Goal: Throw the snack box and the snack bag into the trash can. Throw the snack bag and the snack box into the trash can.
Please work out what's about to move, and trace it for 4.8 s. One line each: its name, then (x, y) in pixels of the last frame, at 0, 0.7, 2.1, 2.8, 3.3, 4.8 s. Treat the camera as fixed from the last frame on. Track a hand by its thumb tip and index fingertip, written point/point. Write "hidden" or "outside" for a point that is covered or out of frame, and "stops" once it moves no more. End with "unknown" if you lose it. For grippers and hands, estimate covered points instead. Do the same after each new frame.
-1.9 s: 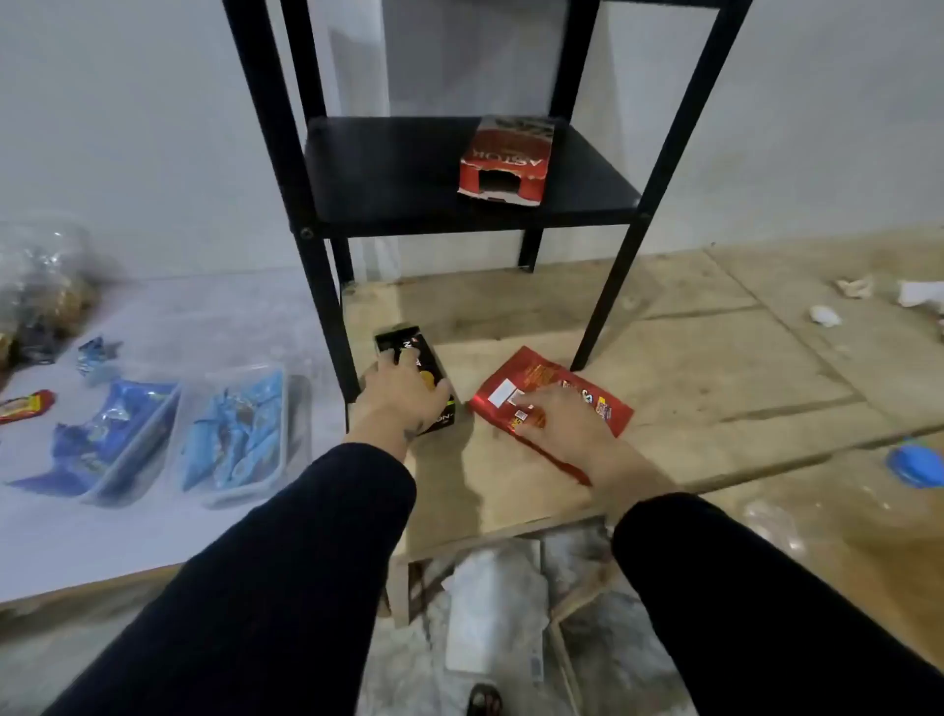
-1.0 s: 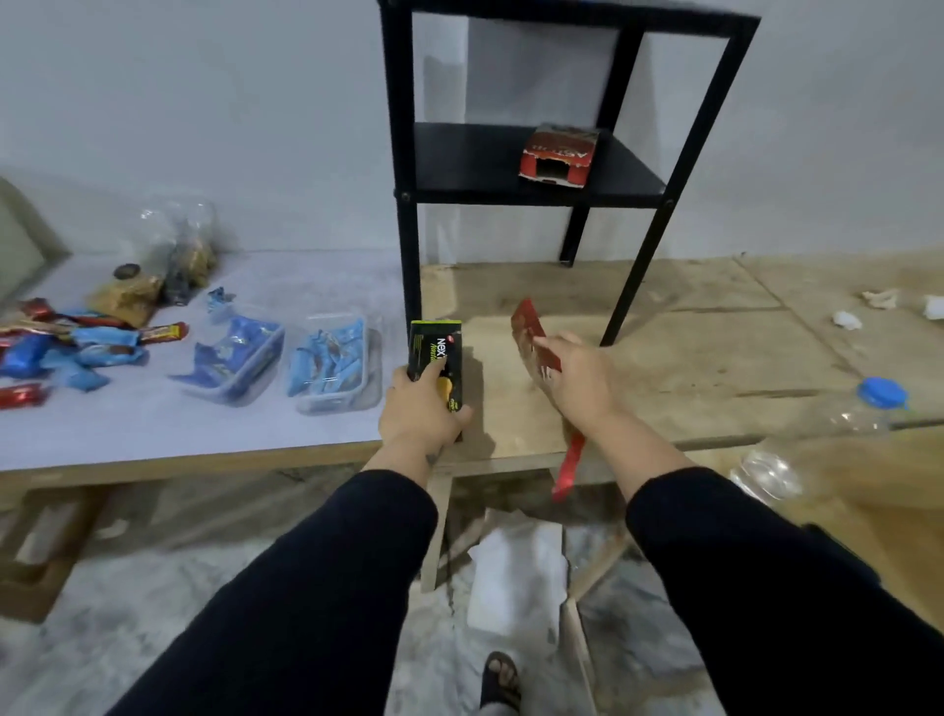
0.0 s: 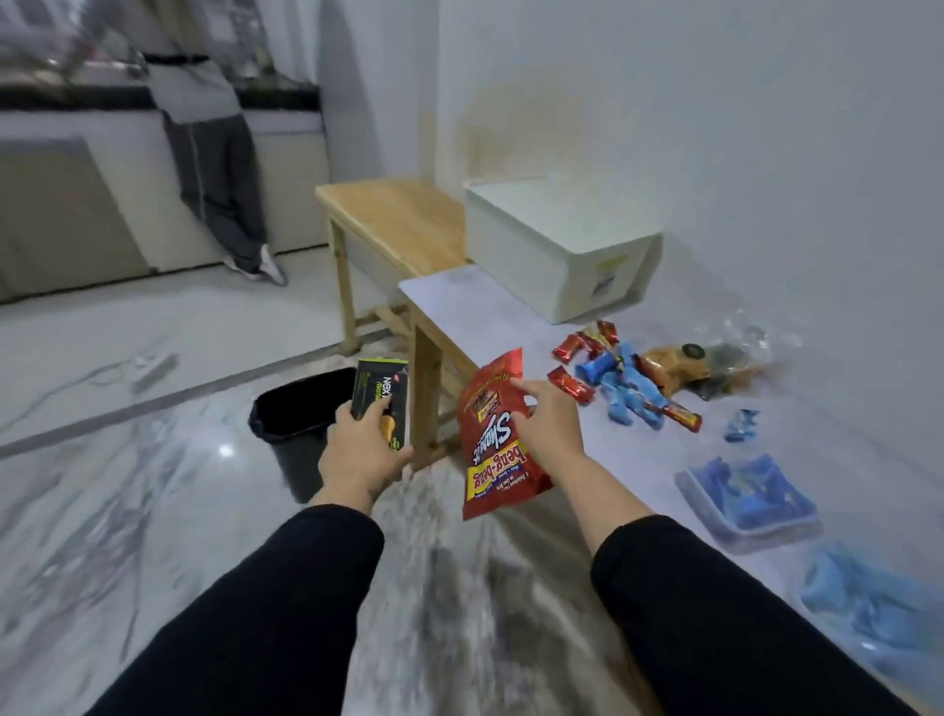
black snack box: (381, 403) (260, 377) hidden hidden hidden hidden
red snack bag: (499, 435) (342, 362) hidden hidden hidden hidden
left hand: (414, 442)/(387, 394) (282, 382)/(262, 367) (278, 344)/(274, 345) (441, 325)/(450, 317) (887, 455)/(890, 423) unknown
right hand: (518, 414)/(511, 380) (346, 341)/(346, 327) (304, 344)/(309, 337) (467, 339)/(492, 324) outside outside

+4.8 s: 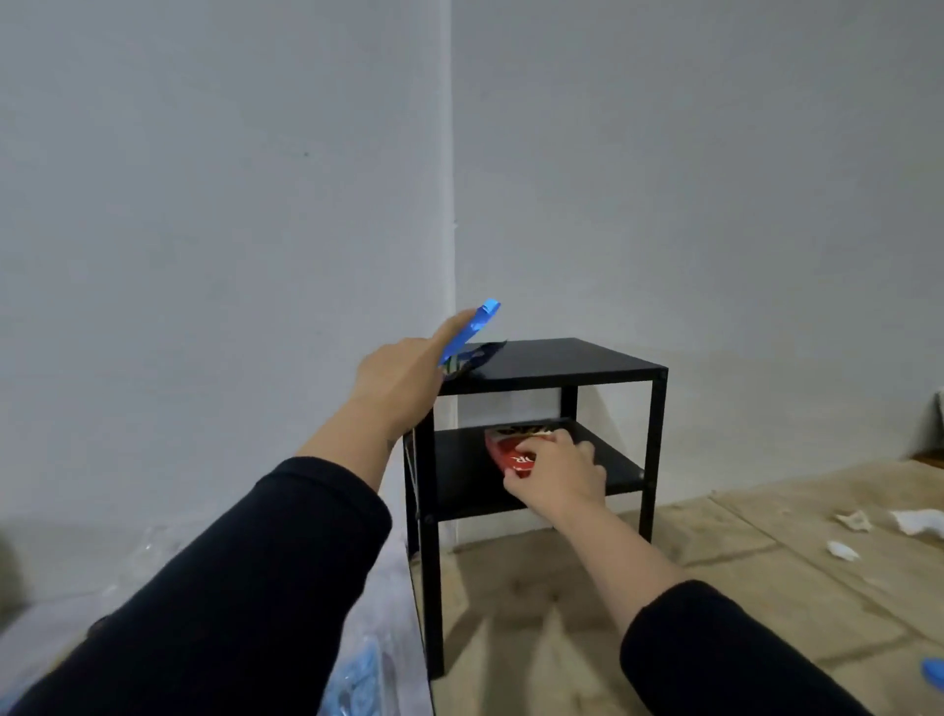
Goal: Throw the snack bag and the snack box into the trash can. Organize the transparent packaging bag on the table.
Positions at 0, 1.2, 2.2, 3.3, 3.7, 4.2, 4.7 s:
red Astor snack box: (516, 449) hidden hidden outside outside hidden hidden

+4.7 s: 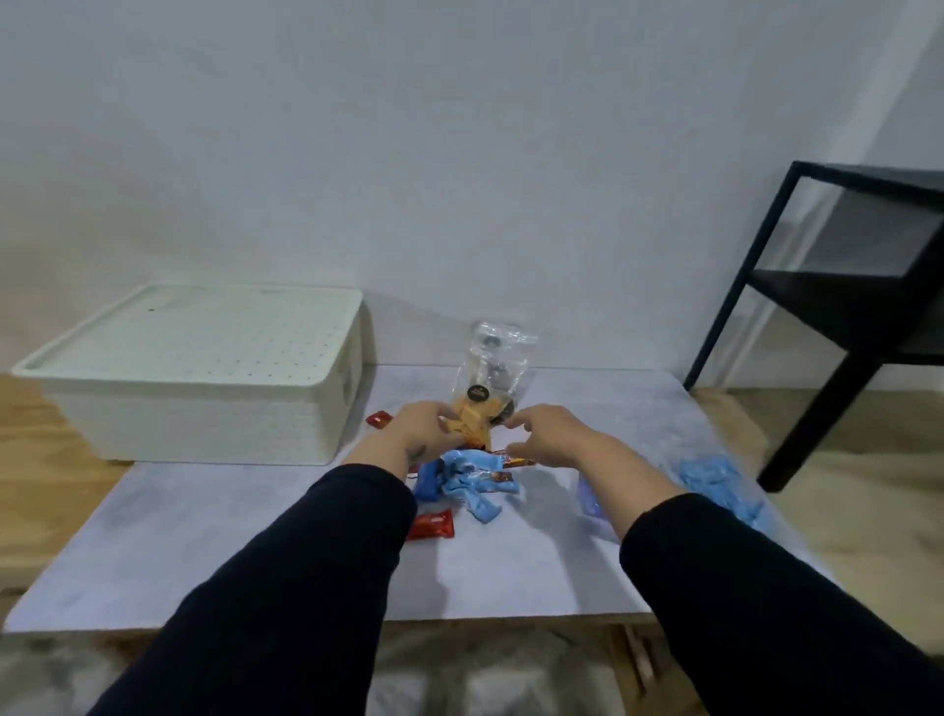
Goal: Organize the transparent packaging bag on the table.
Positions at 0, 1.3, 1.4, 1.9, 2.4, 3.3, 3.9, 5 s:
clear bag of orange stick snacks: (476, 407) (484, 388) (483, 389) (480, 388) (479, 389) (476, 386) (478, 387) (462, 381)
left hand: (464, 440)/(456, 417) (473, 339)/(473, 338) (472, 340)/(473, 338) (469, 341)/(470, 340) (469, 340)/(469, 339) (468, 339)/(469, 338) (464, 337)/(469, 340) (450, 332)/(453, 333)
right hand: (509, 449)/(507, 424) (516, 350)/(517, 356) (517, 351)/(516, 356) (506, 351)/(508, 352) (501, 350)/(497, 351) (483, 349)/(484, 347) (476, 345)/(481, 342) (476, 335)/(478, 346)

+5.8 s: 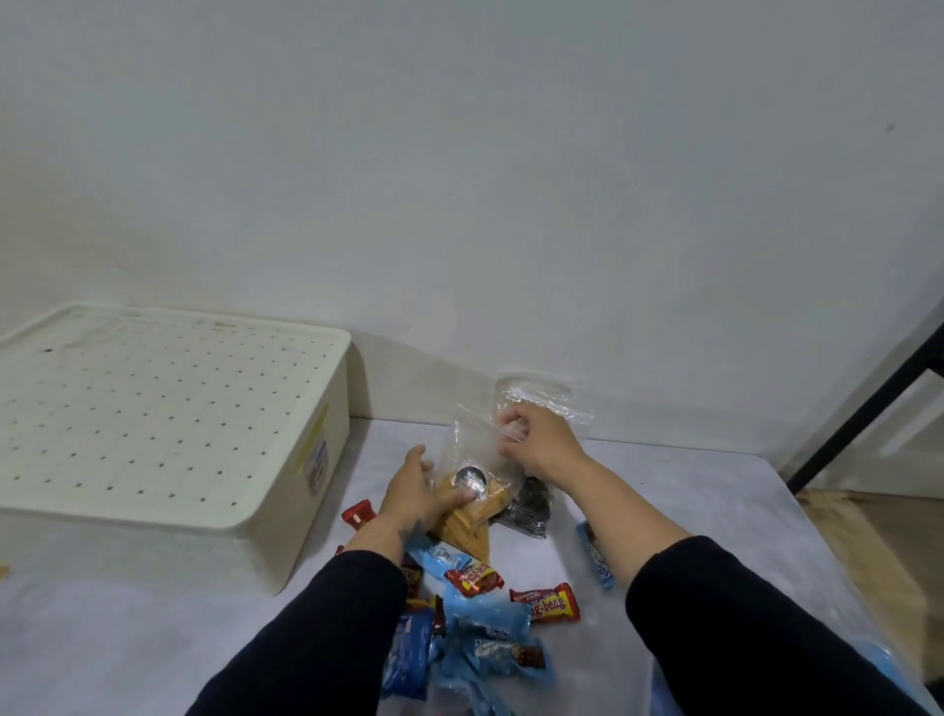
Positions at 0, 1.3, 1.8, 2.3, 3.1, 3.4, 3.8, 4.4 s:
clear bag of orange stick snacks: (472, 487) (428, 412) stops
clear bag of dark cookies: (528, 490) (535, 462) (541, 485) (536, 488) (533, 482) (527, 482) (521, 480) (488, 465)
left hand: (474, 493)/(431, 448) (529, 421)/(504, 404) (516, 409)/(522, 411) (511, 412)/(518, 411) (510, 411)/(515, 411) (507, 411)/(513, 413) (505, 410)/(513, 411) (465, 385)/(459, 401)
right hand: (498, 443)/(493, 425) (588, 425)/(581, 417) (592, 449)/(590, 453) (581, 449)/(578, 447) (552, 435)/(551, 433) (536, 432)/(537, 431) (515, 415)/(521, 420) (509, 406)/(506, 420)

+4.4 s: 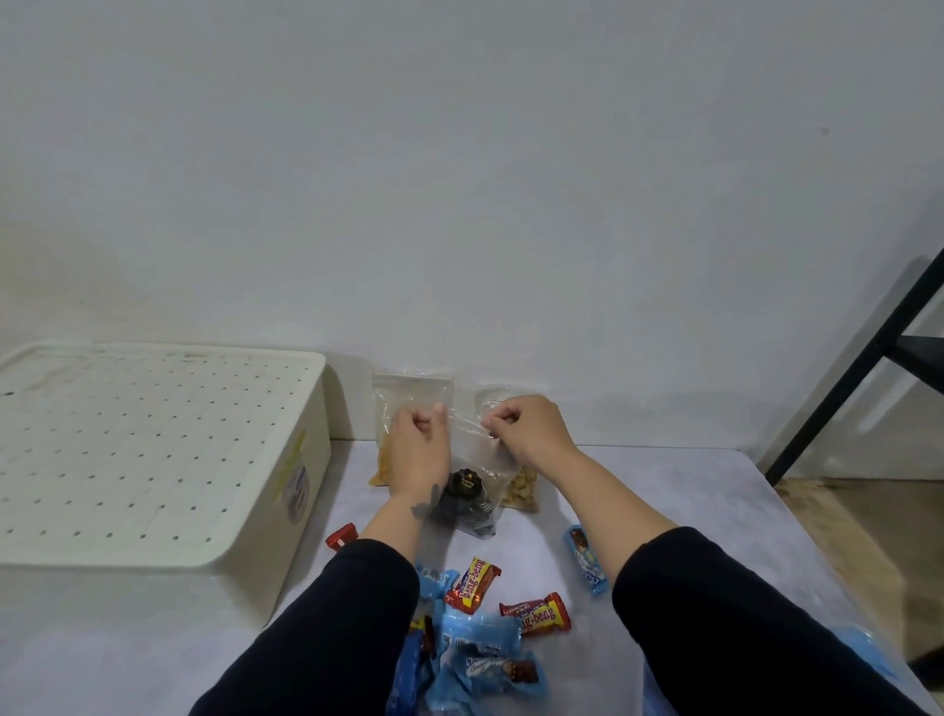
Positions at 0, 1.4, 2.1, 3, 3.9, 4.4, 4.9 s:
clear bag of dark cookies: (468, 481) (602, 433) stops
clear bag of small yellow snacks: (516, 475) (516, 475) (520, 456) (521, 487) (518, 487) (519, 492) (522, 495)
left hand: (442, 401)/(437, 418) (576, 445)/(572, 439) (510, 423)/(475, 411) (495, 438)/(499, 436) (502, 433)/(509, 435) (503, 437)/(508, 440) (504, 442)/(508, 443)
right hand: (487, 419)/(484, 433) (622, 367)/(618, 373) (560, 398)/(554, 391) (562, 450)/(561, 449) (544, 452)/(543, 451) (527, 455)/(533, 453) (512, 450)/(524, 456)

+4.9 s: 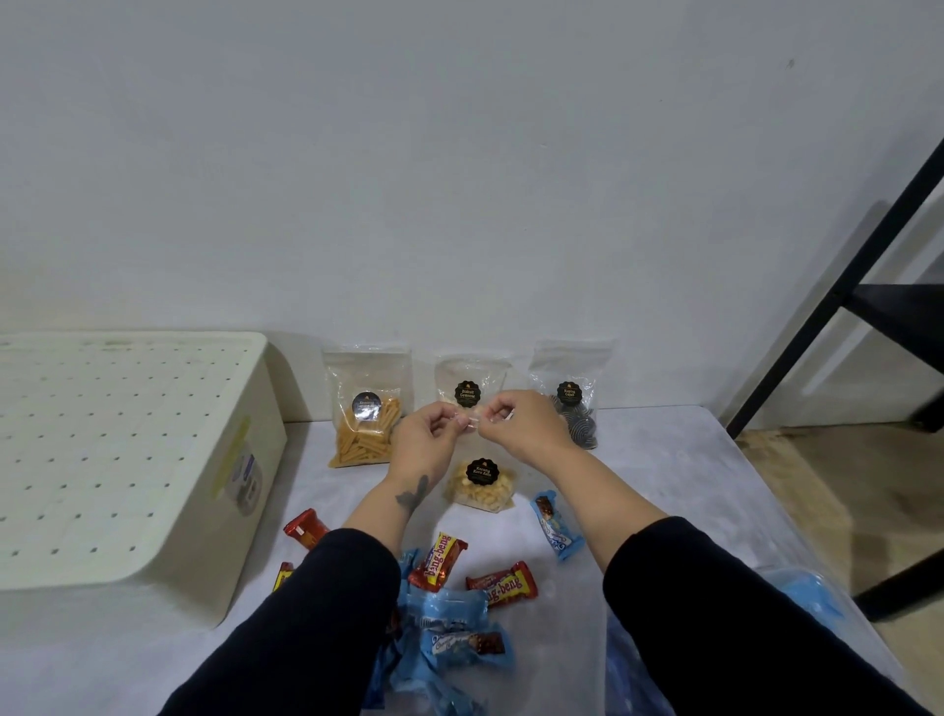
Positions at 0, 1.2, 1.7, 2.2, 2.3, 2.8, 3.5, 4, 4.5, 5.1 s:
clear bag of small yellow snacks: (482, 469) (469, 468) (475, 458) (636, 406) (643, 405) stops
clear bag of pastel candies: (469, 391) (469, 391) (469, 391) (469, 391) (469, 391) (469, 391) (475, 399) (480, 472) (486, 483) (485, 482)
left hand: (463, 416)/(468, 417) (465, 415)/(471, 440) (471, 476)/(453, 428) (635, 416)/(609, 390) (641, 412)/(614, 391) (604, 402)/(594, 392) (460, 384)/(430, 372) (459, 415)/(462, 412) (465, 428)/(473, 431) (466, 427)/(475, 429)
right hand: (471, 424)/(483, 430) (486, 415)/(489, 433) (517, 435)/(502, 422) (675, 374)/(666, 363) (680, 374)/(673, 364) (662, 377)/(684, 341) (501, 376)/(511, 364) (525, 425)/(518, 428) (529, 449)/(526, 445) (515, 440)/(512, 435)

